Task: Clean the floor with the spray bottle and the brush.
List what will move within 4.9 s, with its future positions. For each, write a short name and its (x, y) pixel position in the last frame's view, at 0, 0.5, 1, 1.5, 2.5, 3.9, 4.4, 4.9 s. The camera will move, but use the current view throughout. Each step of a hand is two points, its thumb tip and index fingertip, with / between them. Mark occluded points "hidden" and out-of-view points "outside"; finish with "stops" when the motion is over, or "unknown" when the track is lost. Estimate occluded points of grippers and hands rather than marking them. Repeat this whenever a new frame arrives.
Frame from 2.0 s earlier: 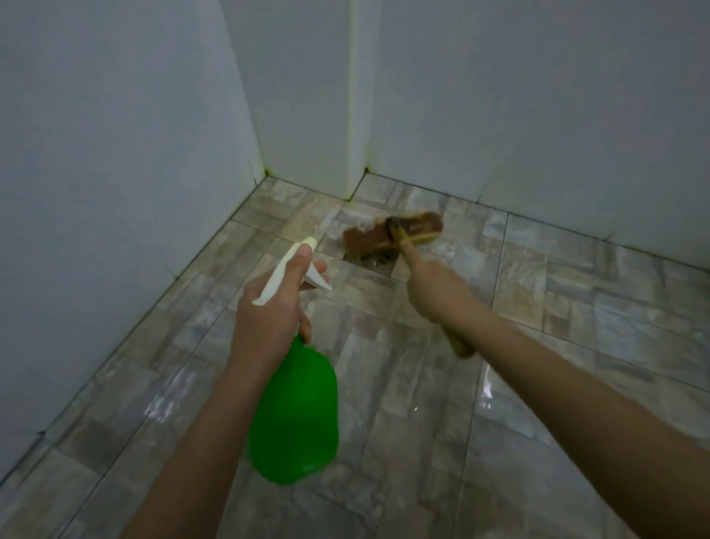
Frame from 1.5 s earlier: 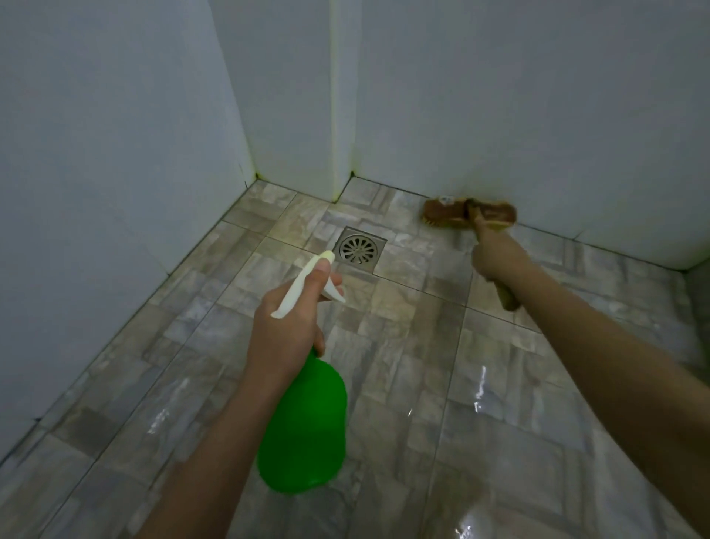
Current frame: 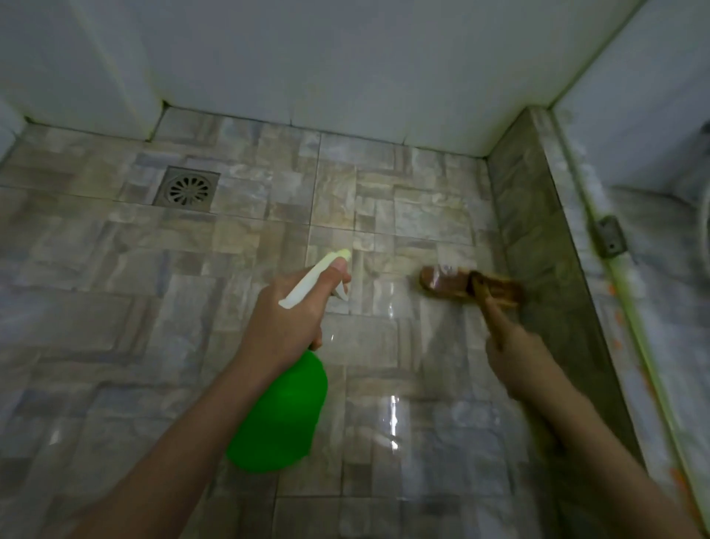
green spray bottle: (283, 395) (308, 452) (276, 493) outside outside outside outside outside
wooden scrub brush: (481, 296) (490, 317) (469, 330) (393, 335) (261, 438) (187, 226) (193, 219) (330, 309)
left hand: (342, 254)/(355, 286) (402, 318)/(400, 342) (380, 355)/(374, 380) (291, 372)/(301, 395) outside outside/(57, 366) (12, 376)/(75, 384) (102, 439)/(165, 427)
right hand: (489, 333)/(484, 286) (495, 362)/(490, 310) (479, 395)/(477, 331) (420, 398)/(398, 336) (315, 494)/(260, 432) (215, 257)/(181, 210) (225, 249)/(178, 205) (382, 345)/(328, 303)

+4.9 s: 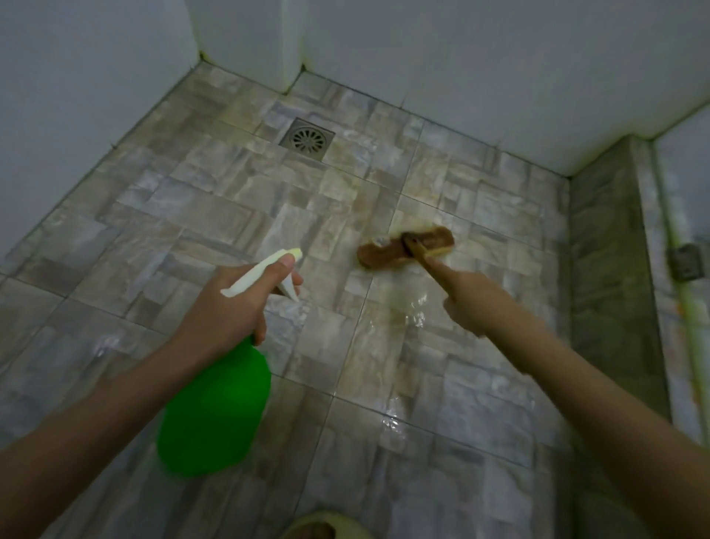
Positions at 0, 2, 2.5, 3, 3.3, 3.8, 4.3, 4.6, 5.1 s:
green spray bottle: (220, 395) outside outside outside outside outside outside outside outside
wooden scrub brush: (418, 251) (382, 431) (264, 393) (196, 401) (192, 393) (87, 276) (71, 203) (117, 178) (192, 92)
left hand: (292, 254)/(307, 277) (134, 393)/(178, 402) unknown
right hand: (455, 293)/(419, 245) (447, 503)/(409, 428) (330, 432)/(270, 382) (274, 433)/(208, 397) (265, 433)/(198, 387) (124, 323)/(87, 261) (92, 238)/(72, 183) (131, 219)/(117, 158) (202, 131)/(193, 78)

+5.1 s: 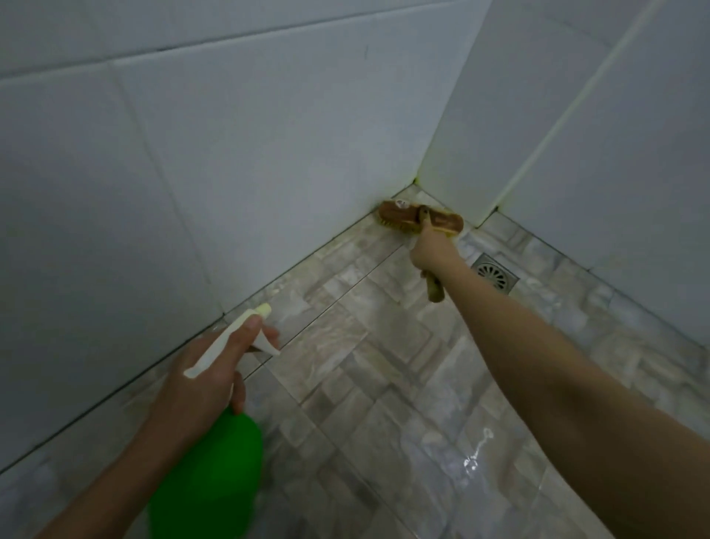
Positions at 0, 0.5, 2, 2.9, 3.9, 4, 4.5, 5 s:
green spray bottle: (210, 465) (284, 414) (400, 482) outside outside outside outside (590, 512)
wooden scrub brush: (425, 222) (436, 221) (574, 331) (699, 503) outside outside outside (676, 483)
left hand: (250, 315)/(283, 337) (327, 279)/(343, 308) (464, 339)/(475, 362) (638, 524)/(611, 510) outside outside outside (706, 413)/(668, 434)
right hand: (421, 255)/(428, 211) (455, 250)/(435, 213) (588, 372)/(574, 317) outside/(701, 491) outside outside outside outside/(679, 477)

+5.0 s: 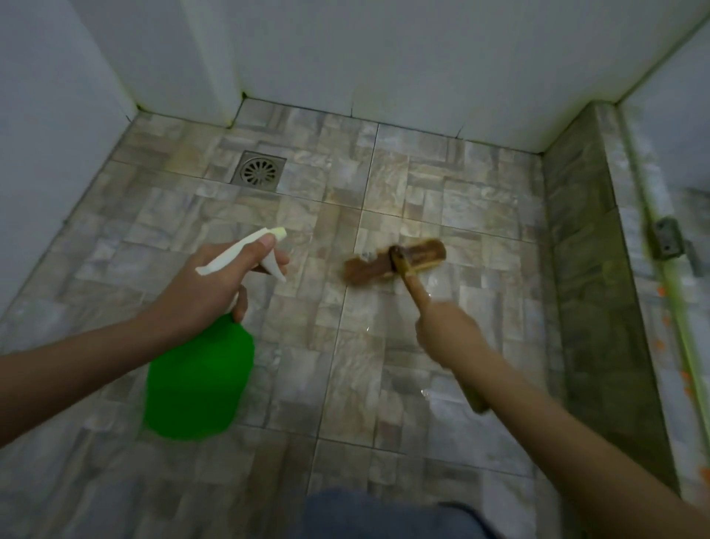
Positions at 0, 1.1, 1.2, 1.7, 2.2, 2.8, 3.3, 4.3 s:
green spray bottle: (204, 365) (133, 417) (126, 411) (121, 372) (115, 366) (122, 353) (156, 336) (128, 351)
wooden scrub brush: (405, 270) (309, 229) (305, 224) (286, 196) (279, 206) (285, 153) (288, 161) (281, 145)
left hand: (276, 231)/(297, 257) (170, 268)/(195, 280) (156, 267)/(187, 273) (141, 233)/(174, 247) (121, 230)/(157, 238) (128, 207)/(161, 223) (171, 193)/(191, 236) (120, 207)/(154, 236)
right hand: (429, 317)/(407, 264) (332, 265)/(307, 227) (333, 259)/(305, 221) (320, 223)/(284, 190) (319, 229)/(282, 197) (297, 184)/(283, 137) (299, 189)/(287, 149) (283, 177)/(281, 127)

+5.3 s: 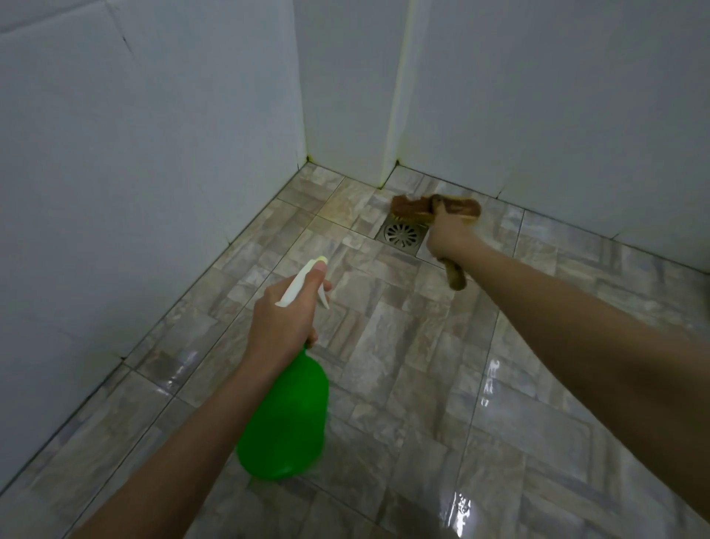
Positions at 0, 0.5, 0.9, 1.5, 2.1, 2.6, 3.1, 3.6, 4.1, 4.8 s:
green spray bottle: (285, 402) (281, 401) (241, 404) (272, 399) (295, 410) (293, 409) (289, 412) (301, 444) (283, 463) (253, 437)
wooden scrub brush: (438, 212) (429, 206) (297, 202) (403, 206) (425, 213) (429, 240) (442, 217) (467, 286) (442, 247) (408, 264)
left hand: (321, 255)/(336, 288) (313, 254)/(332, 282) (268, 265)/(291, 290) (306, 261)/(324, 283) (335, 267)/(354, 285) (337, 268)/(353, 286) (332, 273)/(351, 290) (354, 291)/(371, 311) (336, 301)/(356, 318) (283, 288)/(310, 302)
right hand: (437, 240)/(440, 199) (434, 233)/(425, 202) (326, 220)/(304, 197) (426, 221)/(407, 200) (435, 237)/(420, 200) (437, 272)/(433, 222) (451, 245)/(436, 203) (494, 313)/(460, 274) (463, 273)/(439, 237) (428, 296)/(409, 254)

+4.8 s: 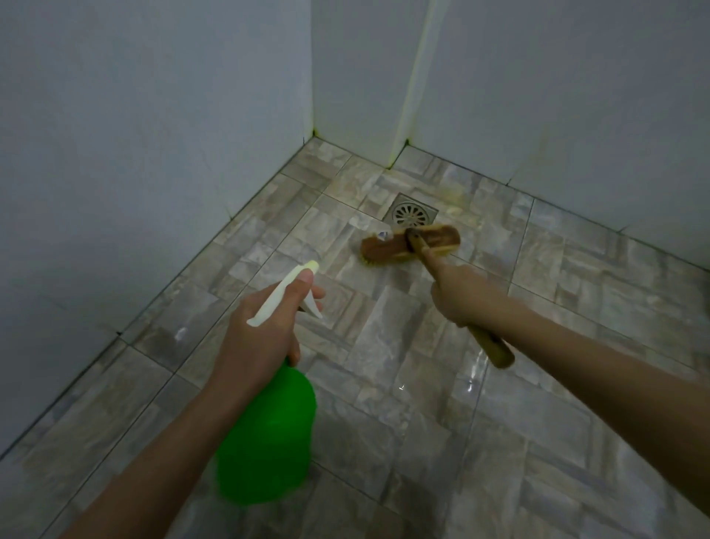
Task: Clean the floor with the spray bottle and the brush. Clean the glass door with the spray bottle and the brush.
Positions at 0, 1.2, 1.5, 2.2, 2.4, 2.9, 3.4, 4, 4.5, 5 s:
wooden scrub brush: (419, 247) outside hidden hidden hidden hidden hidden hidden hidden hidden
left hand: (302, 265)/(327, 281) outside unknown
right hand: (438, 281)/(421, 237) outside unknown

